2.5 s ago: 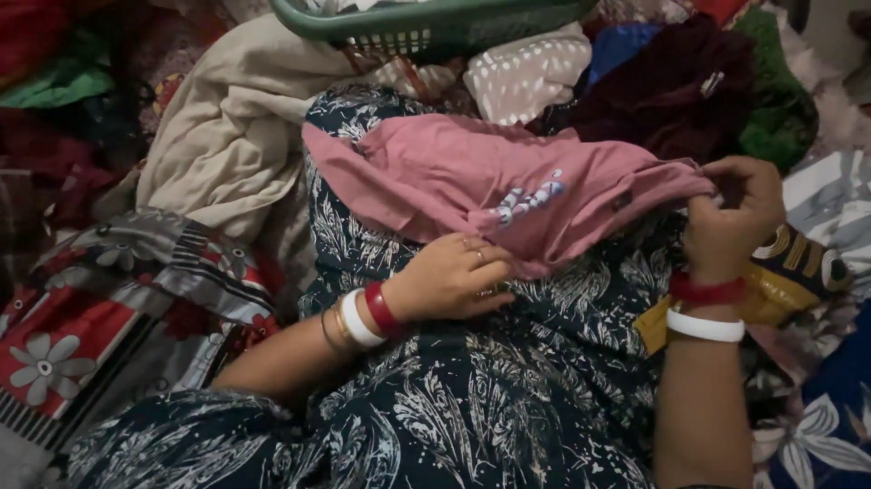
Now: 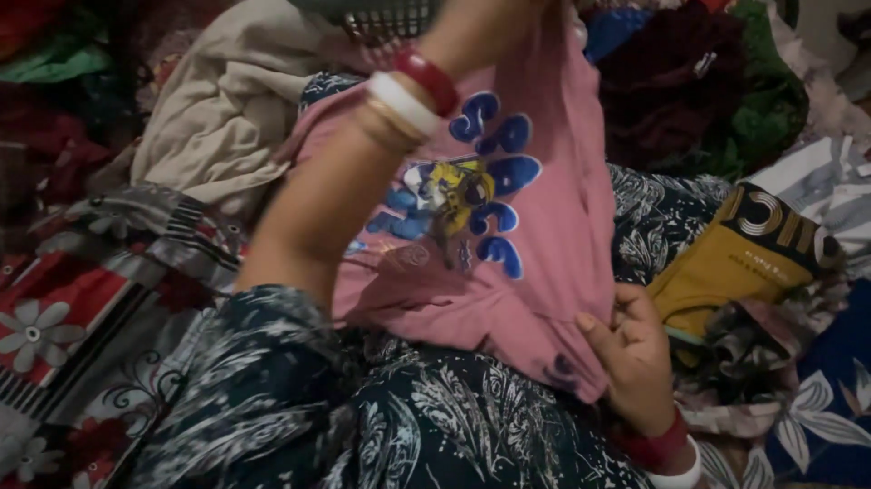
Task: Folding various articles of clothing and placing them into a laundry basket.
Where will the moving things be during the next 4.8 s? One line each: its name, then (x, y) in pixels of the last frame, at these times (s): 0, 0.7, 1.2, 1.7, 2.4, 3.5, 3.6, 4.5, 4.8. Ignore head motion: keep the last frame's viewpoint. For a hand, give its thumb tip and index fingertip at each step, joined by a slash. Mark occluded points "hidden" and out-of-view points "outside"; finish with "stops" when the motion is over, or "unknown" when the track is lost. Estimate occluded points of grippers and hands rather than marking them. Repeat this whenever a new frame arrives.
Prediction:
pink long-sleeved shirt with astronaut print: (470, 224) (535, 207) (506, 197) (494, 187) (483, 163) (496, 179) (500, 178) (495, 146) (498, 130)
left hand: outside/(561, 2) (714, 20)/outside (424, 64)/(411, 31) unknown
right hand: (582, 319)/(586, 296) (654, 295)/(675, 283) (629, 300)/(660, 281) (621, 291)/(662, 274) (545, 319)/(561, 256) (722, 441)/(681, 434) (735, 455)/(704, 446) (633, 208)/(664, 173) (716, 163)/(722, 151)

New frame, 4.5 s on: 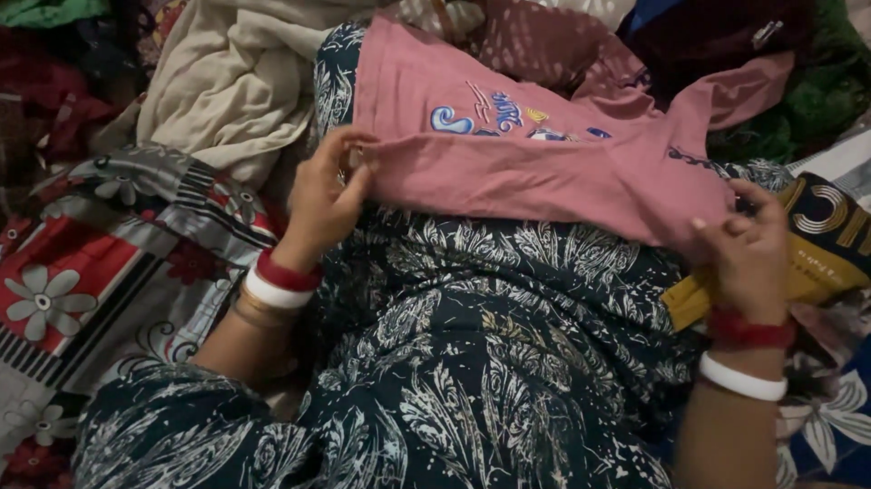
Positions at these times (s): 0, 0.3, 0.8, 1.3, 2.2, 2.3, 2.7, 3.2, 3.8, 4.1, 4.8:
pink long-sleeved shirt with astronaut print: (551, 149) (559, 132) (545, 188) (547, 178) (519, 167) (519, 163) (543, 183) (546, 166) stops
left hand: (374, 164)/(366, 131) (357, 49)/(350, 26) (366, 190)/(365, 175) (366, 209)/(362, 177) (732, 151)/(722, 124) (733, 164)/(729, 137) (638, 141)/(638, 139) (512, 165)/(523, 125) (480, 146)/(492, 132) (488, 200)/(470, 191) (476, 172)/(475, 162)
right hand: (698, 224)/(738, 187) (805, 182)/(814, 168) (702, 332)/(705, 301) (687, 322)/(695, 304) (667, 268)/(613, 243) (676, 259)/(614, 237) (658, 266)/(627, 233) (667, 244)/(643, 210) (648, 256)/(628, 229) (650, 255)/(632, 217) (649, 253)/(634, 216)

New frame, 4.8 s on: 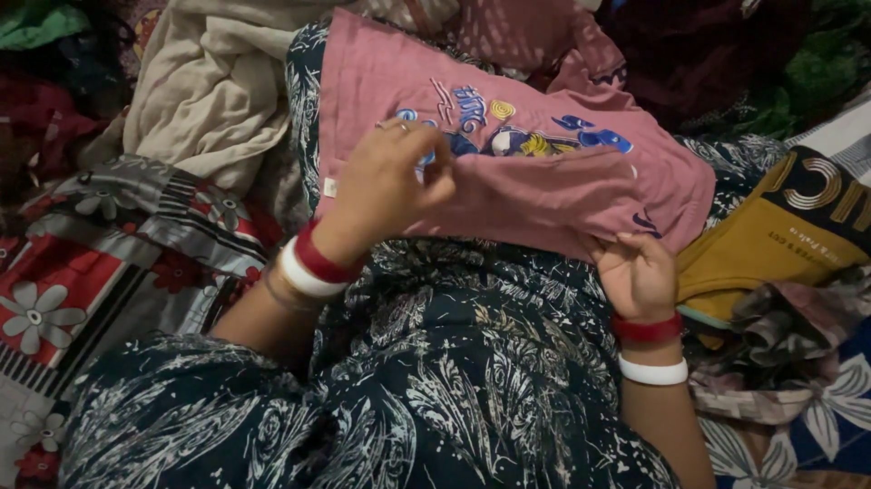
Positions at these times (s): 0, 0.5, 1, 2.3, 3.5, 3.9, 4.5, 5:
pink long-sleeved shirt with astronaut print: (514, 149) (509, 150) (506, 144) (502, 167) (496, 163) (523, 167) (517, 161) (496, 165)
left hand: (444, 167)/(441, 156) (431, 166)/(432, 124) (438, 148)/(441, 114) (386, 50)/(358, 27) (323, 100)/(327, 98) (434, 187)/(438, 120) (535, 283)/(518, 264) (393, 118)/(383, 117)
right hand: (626, 234)/(609, 200) (623, 245)/(614, 232) (663, 196)/(670, 185) (611, 70)/(638, 64) unknown

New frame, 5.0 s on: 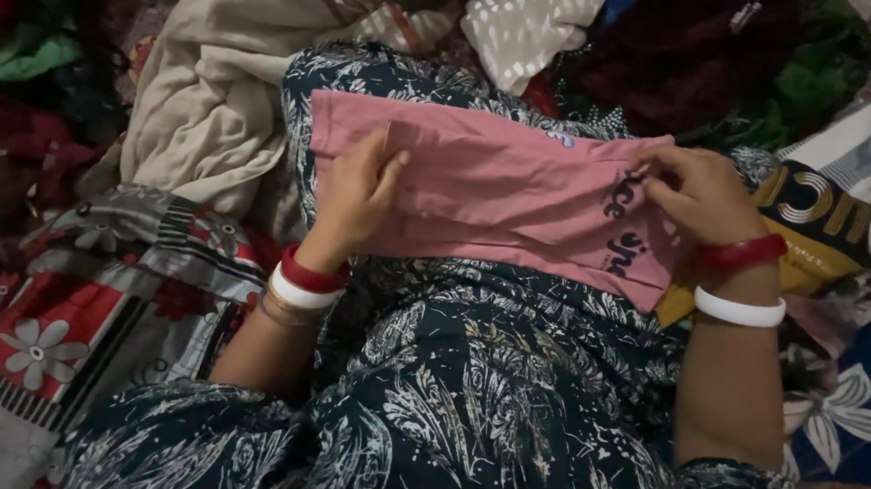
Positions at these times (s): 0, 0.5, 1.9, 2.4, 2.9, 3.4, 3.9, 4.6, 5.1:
pink long-sleeved shirt with astronaut print: (504, 193) (499, 182) (643, 219) (627, 215) (629, 195) (523, 190) (478, 147) outside outside
left hand: (401, 153)/(391, 151) (330, 141)/(303, 127) (534, 181)/(535, 151) (539, 206)/(539, 185) (611, 197)/(621, 161) (438, 182)/(472, 151) (384, 134)/(397, 88) outside outside
right hand: (646, 182)/(638, 163) (557, 192)/(576, 150) (777, 254)/(737, 166) outside (627, 216)/(630, 175) (608, 188)/(564, 137) (553, 142)/(514, 118) outside outside

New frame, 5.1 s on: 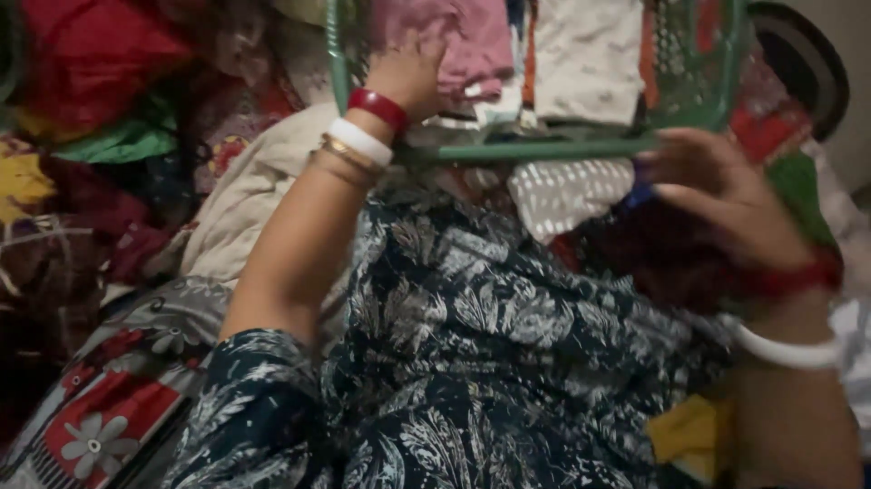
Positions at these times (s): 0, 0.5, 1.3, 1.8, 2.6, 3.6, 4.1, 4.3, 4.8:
pink long-sleeved shirt with astronaut print: (449, 41) (463, 83) stops
mustard yellow shirt with black lettered band: (687, 435) (687, 435) (842, 449) (826, 444) (465, 303) (667, 77) (608, 81) stops
white camisole: (572, 194) (572, 194) (572, 194) (572, 194) (572, 194) (572, 194) (572, 194) (592, 185) (671, 228)
left hand: (455, 111)/(444, 41) (637, 335)/(668, 293) (667, 381)/(682, 348) (703, 436)/(728, 398) (419, 319)/(399, 267) (589, 48)/(579, 5) (540, 144)/(532, 103) (542, 147)/(532, 120) (539, 148)/(528, 118)
right hand: (664, 189)/(660, 140) outside outside (849, 475)/(833, 415) (534, 324)/(512, 296) (787, 47)/outside (574, 216)/(595, 192) (517, 203)/(553, 164) (715, 230)/(694, 217)

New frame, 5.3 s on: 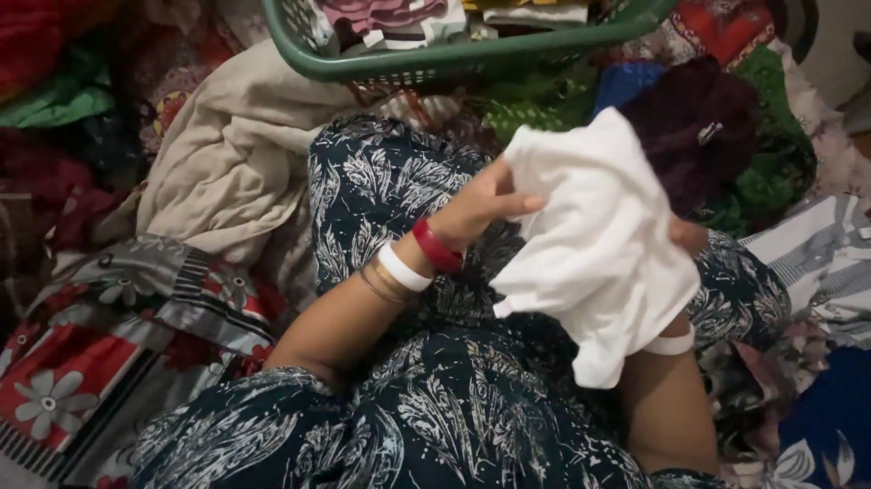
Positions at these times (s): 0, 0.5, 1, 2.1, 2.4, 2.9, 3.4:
white camisole: (596, 238) (459, 209) (464, 188) (505, 178) (508, 218) (476, 235) (486, 238)
left hand: (535, 194)/(545, 154) (377, 144)/(357, 107) (526, 242)/(546, 199) (119, 73)/(152, 82) (294, 63)/(309, 81) (360, 149)/(353, 148) (382, 165)/(361, 164)
right hand: (648, 231)/(600, 170) (616, 173)/(607, 148) (564, 197)/(565, 186) unknown

